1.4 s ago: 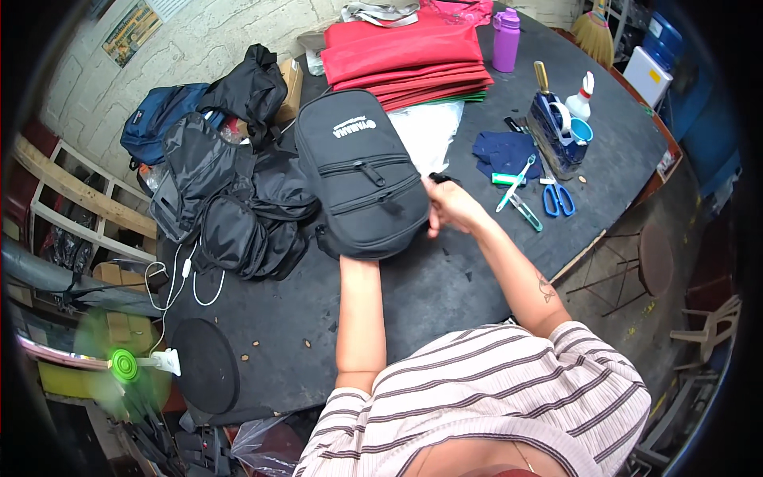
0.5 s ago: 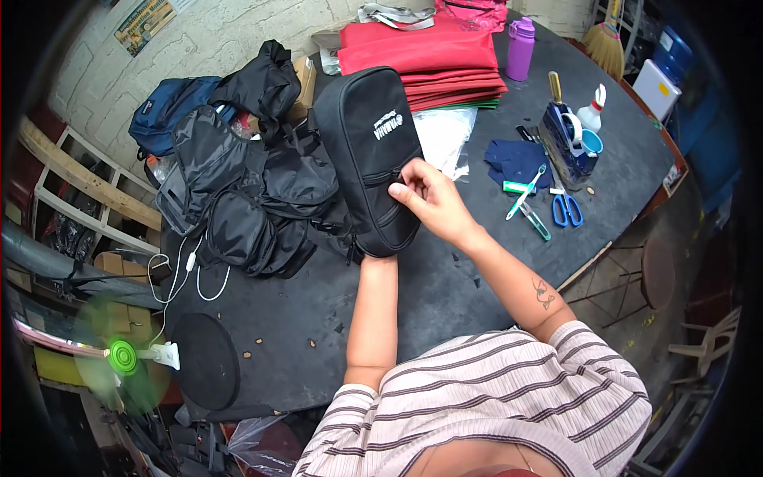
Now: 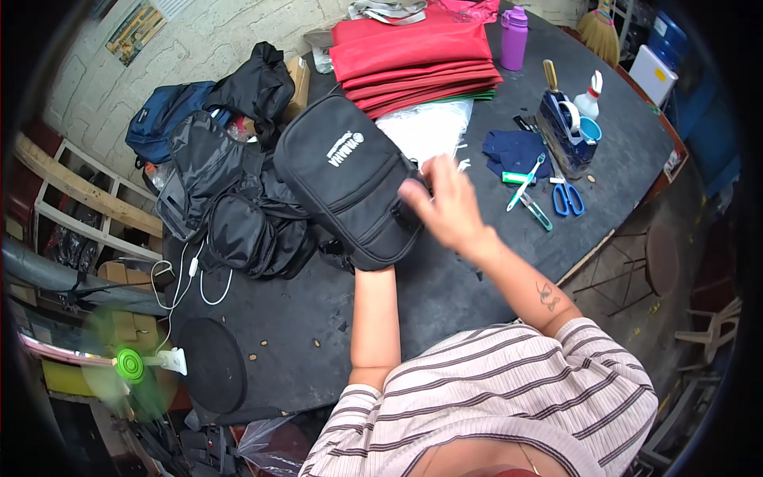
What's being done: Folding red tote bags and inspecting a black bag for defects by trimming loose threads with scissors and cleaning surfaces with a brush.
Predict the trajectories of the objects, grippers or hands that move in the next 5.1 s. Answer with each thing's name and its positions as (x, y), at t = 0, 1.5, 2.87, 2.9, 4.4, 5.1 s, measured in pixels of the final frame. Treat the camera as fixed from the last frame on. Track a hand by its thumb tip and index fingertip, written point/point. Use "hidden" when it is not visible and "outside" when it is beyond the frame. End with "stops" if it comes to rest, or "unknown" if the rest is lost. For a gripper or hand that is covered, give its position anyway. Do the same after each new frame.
black Yamaha bag: (352, 181) (369, 205) (400, 193) (399, 194) (384, 152) (348, 202)
white and teal toothbrush: (526, 182) (453, 213) (432, 102) (450, 88) (523, 167) (523, 167)
left hand: (398, 186)/(391, 162) (417, 205)/(396, 178) (371, 189)/(393, 169) (371, 189)/(393, 169) (344, 220)/(357, 196) (329, 218)/(340, 190)
right hand: (406, 191)/(423, 182) (463, 239)/(461, 232) (455, 133)/(452, 129) (466, 120)/(465, 115) (446, 154)/(425, 153) (436, 201)/(415, 206)

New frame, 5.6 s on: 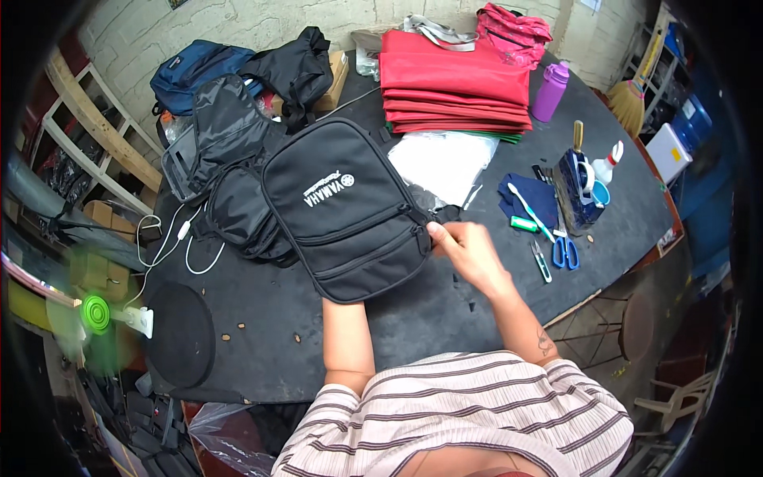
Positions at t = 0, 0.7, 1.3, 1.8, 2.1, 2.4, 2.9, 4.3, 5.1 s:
black Yamaha bag: (346, 211) (391, 227) (417, 257) (405, 249) (402, 248) (410, 250) (406, 244) (393, 195) (388, 197)
left hand: (336, 212)/(352, 187) (373, 207)/(391, 182) unknown
right hand: (434, 230)/(438, 233) (463, 184)/(464, 158) (458, 194)/(461, 198) (466, 164)/(461, 193) (480, 149)/(460, 169) (470, 156)/(455, 163) (477, 173)/(445, 167) (455, 238)/(433, 231) (433, 138)/(418, 158)

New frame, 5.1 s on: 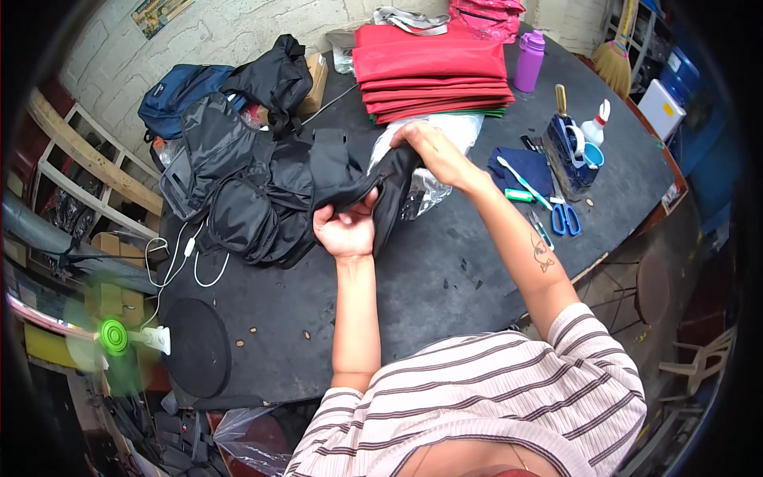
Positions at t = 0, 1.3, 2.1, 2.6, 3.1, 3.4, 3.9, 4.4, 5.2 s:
black Yamaha bag: (372, 185) (442, 193) (425, 184) (420, 186) (420, 189) (427, 186) (426, 193) (425, 189) (419, 220)
white and teal toothbrush: (525, 184) hidden (522, 180) (522, 208) (464, 206) (455, 222) (449, 236) (460, 232) (472, 240)
left hand: (320, 203)/(332, 183) (384, 180)/(379, 162) (392, 144)/(358, 115) (389, 150)/(355, 123) (402, 155)/(375, 129) (397, 154)/(414, 151) (391, 168)/(409, 158) (391, 155)/(410, 150) (414, 147)/(431, 157)
right hand: (405, 121)/(398, 144) (372, 66)/(378, 83) (536, 179)/(535, 174) (512, 204)/(522, 204) (471, 215)/(473, 213) (453, 220)/(454, 230) (444, 219)/(442, 241) (453, 228)/(447, 224) (468, 245)/(462, 237)

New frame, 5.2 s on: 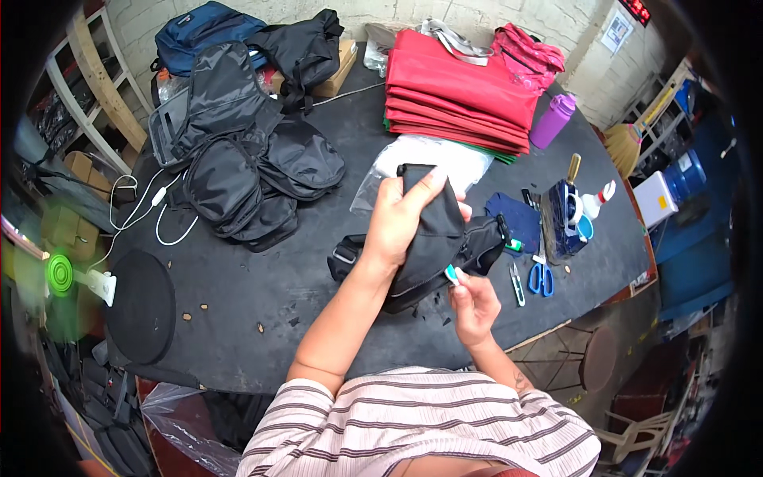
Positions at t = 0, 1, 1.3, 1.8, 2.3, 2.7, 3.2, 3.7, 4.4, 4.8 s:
black Yamaha bag: (423, 250) (408, 247) (416, 249) (411, 231) (419, 228) (415, 219) (420, 211) (471, 203) (433, 196) (426, 202)
white and teal toothbrush: (453, 277) (432, 275) (444, 267) (431, 267) (429, 260) (428, 255) (465, 246) (492, 237) (482, 230) (456, 228)
left hand: (443, 175)/(454, 190) (428, 187)/(432, 189) (441, 184)/(448, 198) (432, 170)/(438, 181) (424, 167)/(434, 178) (390, 155)/(408, 162) (450, 126)/(438, 140) (422, 150)/(409, 162) (445, 101)/(450, 75) (453, 139)/(453, 154)
right hand: (456, 285)/(453, 275) (435, 282)/(437, 273) (455, 267)/(456, 265) (432, 283)/(436, 272) (440, 244)/(441, 246) (430, 265)/(433, 254) (486, 258)/(485, 251) (488, 246)/(489, 237) (486, 243)/(472, 230) (463, 243)/(450, 247)

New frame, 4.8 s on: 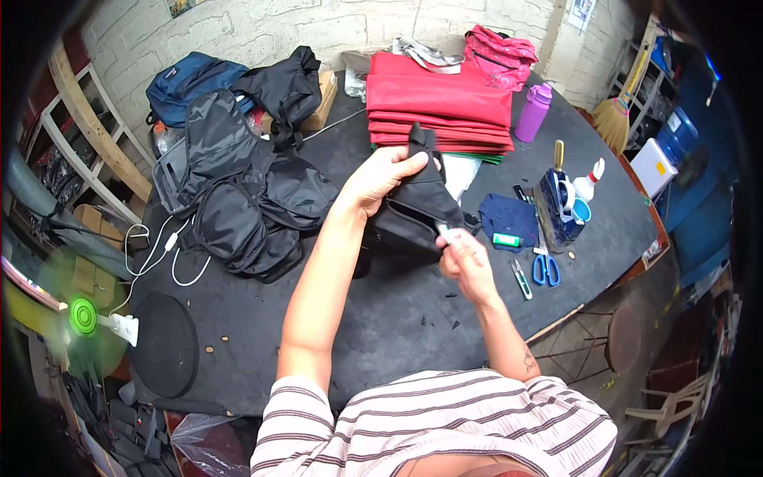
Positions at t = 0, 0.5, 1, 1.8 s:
black Yamaha bag: (411, 215) (425, 242) (439, 242) (420, 210)
white and teal toothbrush: (446, 234) (469, 130) (496, 136) (471, 242)
left hand: (425, 152)/(430, 166) (472, 195)/(460, 191) (463, 211)/(467, 208) (430, 159)/(435, 159)
right hand: (455, 247)/(444, 253) (466, 173)/(479, 166) (479, 140)/(475, 159) (477, 246)/(473, 246)

